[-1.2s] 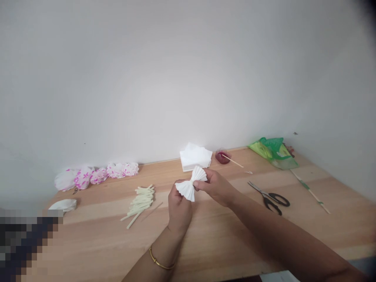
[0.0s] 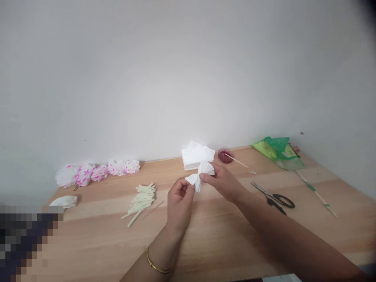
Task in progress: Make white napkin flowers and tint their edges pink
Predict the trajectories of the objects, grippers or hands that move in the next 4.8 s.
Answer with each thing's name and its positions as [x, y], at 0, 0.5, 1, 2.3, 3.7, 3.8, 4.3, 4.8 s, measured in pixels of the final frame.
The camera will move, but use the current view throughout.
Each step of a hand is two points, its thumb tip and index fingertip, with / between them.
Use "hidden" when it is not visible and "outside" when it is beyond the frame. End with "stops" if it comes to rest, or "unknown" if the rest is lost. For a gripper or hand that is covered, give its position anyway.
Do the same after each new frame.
right hand: [201, 176]/[202, 175] [207, 171]/[210, 162] [201, 184]/[199, 186] [203, 185]/[204, 187] stops

